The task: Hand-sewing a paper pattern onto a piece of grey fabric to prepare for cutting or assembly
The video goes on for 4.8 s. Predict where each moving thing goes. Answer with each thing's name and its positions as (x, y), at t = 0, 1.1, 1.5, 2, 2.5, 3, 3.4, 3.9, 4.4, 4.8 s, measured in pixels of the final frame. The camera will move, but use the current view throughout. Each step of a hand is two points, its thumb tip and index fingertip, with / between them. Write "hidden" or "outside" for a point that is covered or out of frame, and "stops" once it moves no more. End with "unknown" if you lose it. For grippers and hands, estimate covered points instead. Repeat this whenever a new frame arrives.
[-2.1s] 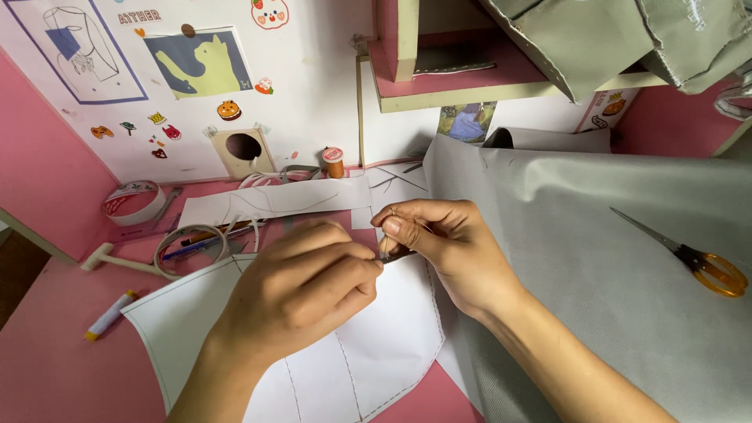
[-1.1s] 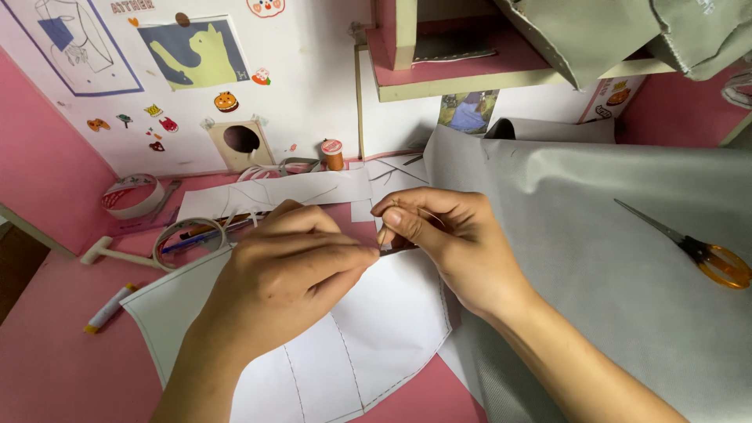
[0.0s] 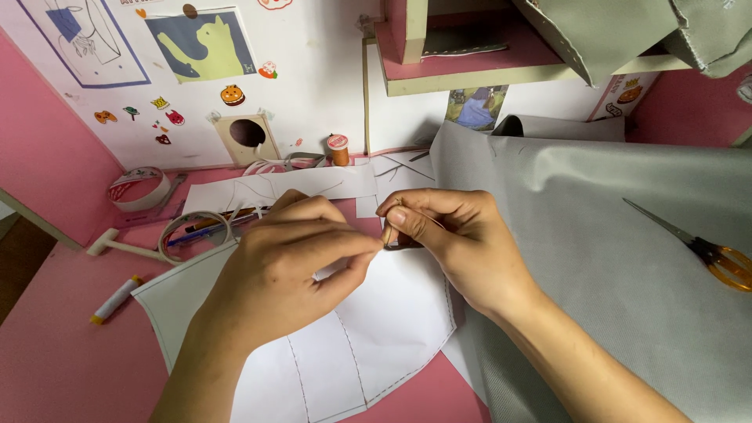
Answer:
white paper pattern stitched to grey fabric: (308, 341) (306, 347) (314, 328) (317, 335) (311, 332) (319, 346) (295, 326) (299, 332) (298, 355) (302, 359)
sewing needle with brown thread: (387, 236) hidden hidden hidden (367, 235) (362, 243) (473, 138) (514, 152) (356, 252) (359, 256)
left hand: (364, 235)/(372, 246) (360, 255)/(368, 246) (371, 240)/(378, 231) (367, 236)/(365, 231) (355, 234)/(358, 227) (368, 237)/(369, 233) (325, 223)/(328, 217) (332, 230)/(338, 221) (340, 250)/(345, 239) (349, 266)/(349, 243)
right hand: (392, 210)/(388, 238) (365, 234)/(364, 252) (375, 230)/(370, 240) (378, 236)/(371, 233) (388, 214)/(394, 210) (372, 245)/(375, 253) (472, 144)/(477, 152) (502, 144)/(501, 152) (365, 258)/(357, 263) (367, 260)/(363, 273)

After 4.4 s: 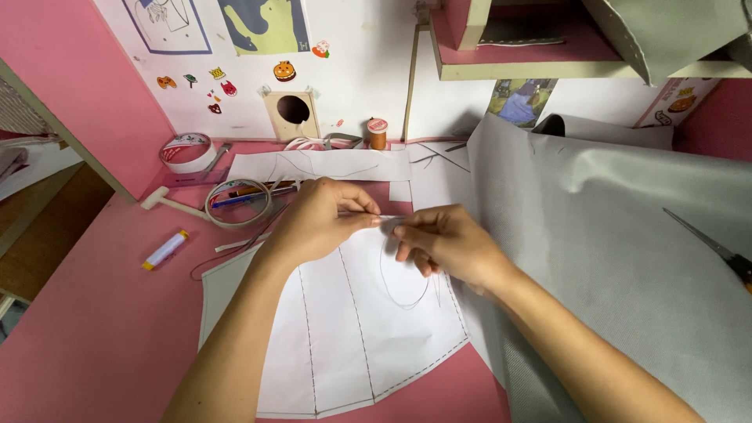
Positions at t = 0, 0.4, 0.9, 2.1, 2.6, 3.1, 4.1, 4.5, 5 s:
white paper pattern stitched to grey fabric: (329, 315) (333, 318) (332, 317) (339, 321) (342, 319) (352, 323) (355, 328) (352, 324) (339, 312)
sewing needle with brown thread: (391, 227) (393, 230) (398, 226) (398, 225) (401, 223) (416, 227) (562, 146) (568, 148) (403, 213)
left hand: (376, 223)/(382, 214) (384, 238)/(385, 218) (386, 232)/(387, 220) (392, 231)/(399, 223) (395, 229)/(402, 220) (406, 235)/(416, 226) (408, 240)/(413, 233) (400, 235)/(408, 229) (386, 214)/(392, 209)
right hand: (400, 233)/(391, 237) (401, 235)/(396, 248) (403, 236)/(394, 244) (402, 229)/(393, 238) (405, 224)/(399, 239) (416, 220)/(416, 234) (569, 146)/(564, 147) (575, 145)/(565, 146) (415, 220)/(399, 230)

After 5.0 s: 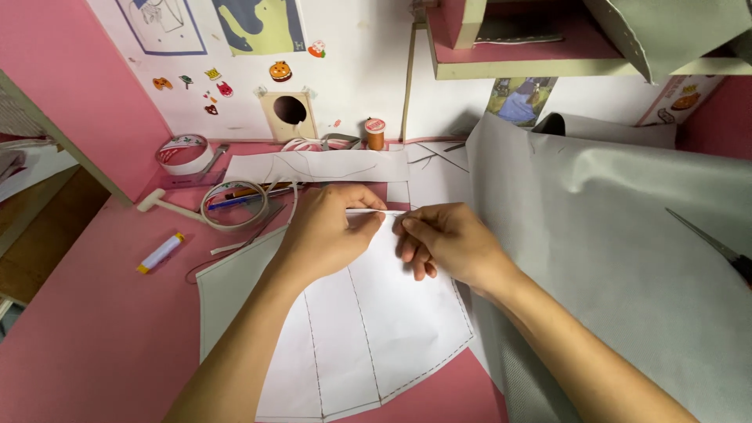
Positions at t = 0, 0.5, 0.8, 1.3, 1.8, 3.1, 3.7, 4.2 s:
white paper pattern stitched to grey fabric: (333, 317) (334, 314) (331, 314) (334, 311) (336, 311) (275, 271) (276, 283) (274, 279)
sewing needle with brown thread: (398, 216) (395, 216) (394, 214) (395, 212) (395, 212) (483, 171) (439, 200) (435, 206)
left hand: (380, 217)/(386, 212) (380, 216)/(385, 207) (379, 214)/(384, 205) (379, 214)/(386, 205) (377, 215)/(386, 205) (403, 210)/(404, 208) (410, 218)/(414, 216) (416, 215)/(416, 216)
right hand: (410, 223)/(394, 233) (407, 223)/(392, 235) (407, 221)/(392, 236) (406, 218)/(393, 232) (405, 217)/(394, 230) (511, 161)/(483, 166) (451, 185)/(434, 205) (451, 187)/(432, 205)

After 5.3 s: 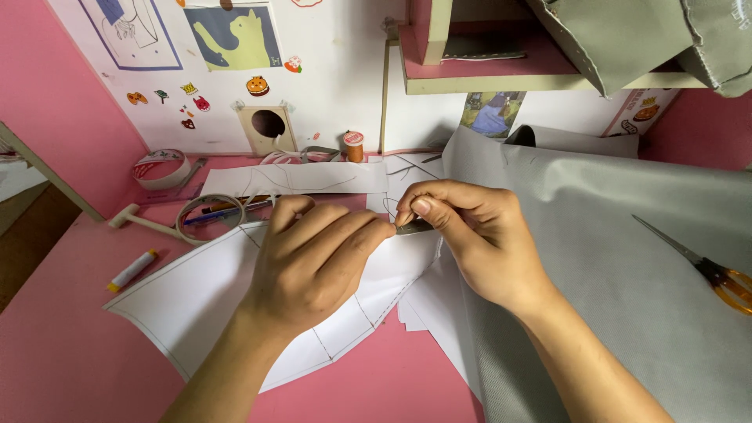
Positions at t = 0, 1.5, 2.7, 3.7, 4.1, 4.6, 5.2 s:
white paper pattern stitched to grey fabric: (244, 300) (324, 320) (316, 321) (312, 314) stops
sewing needle with brown thread: (403, 221) (391, 223) (423, 207) (375, 206) (375, 211) stops
left hand: (382, 218)/(381, 229) (377, 230)/(380, 227) (356, 222)/(353, 219) (349, 209)/(358, 201) (358, 210)/(367, 205) stops
right hand: (418, 200)/(400, 218) (402, 221)/(398, 230) (444, 189)/(443, 189) (388, 210)/(383, 219) (385, 210)/(375, 239) (381, 222)/(368, 232) (391, 231)/(374, 242)

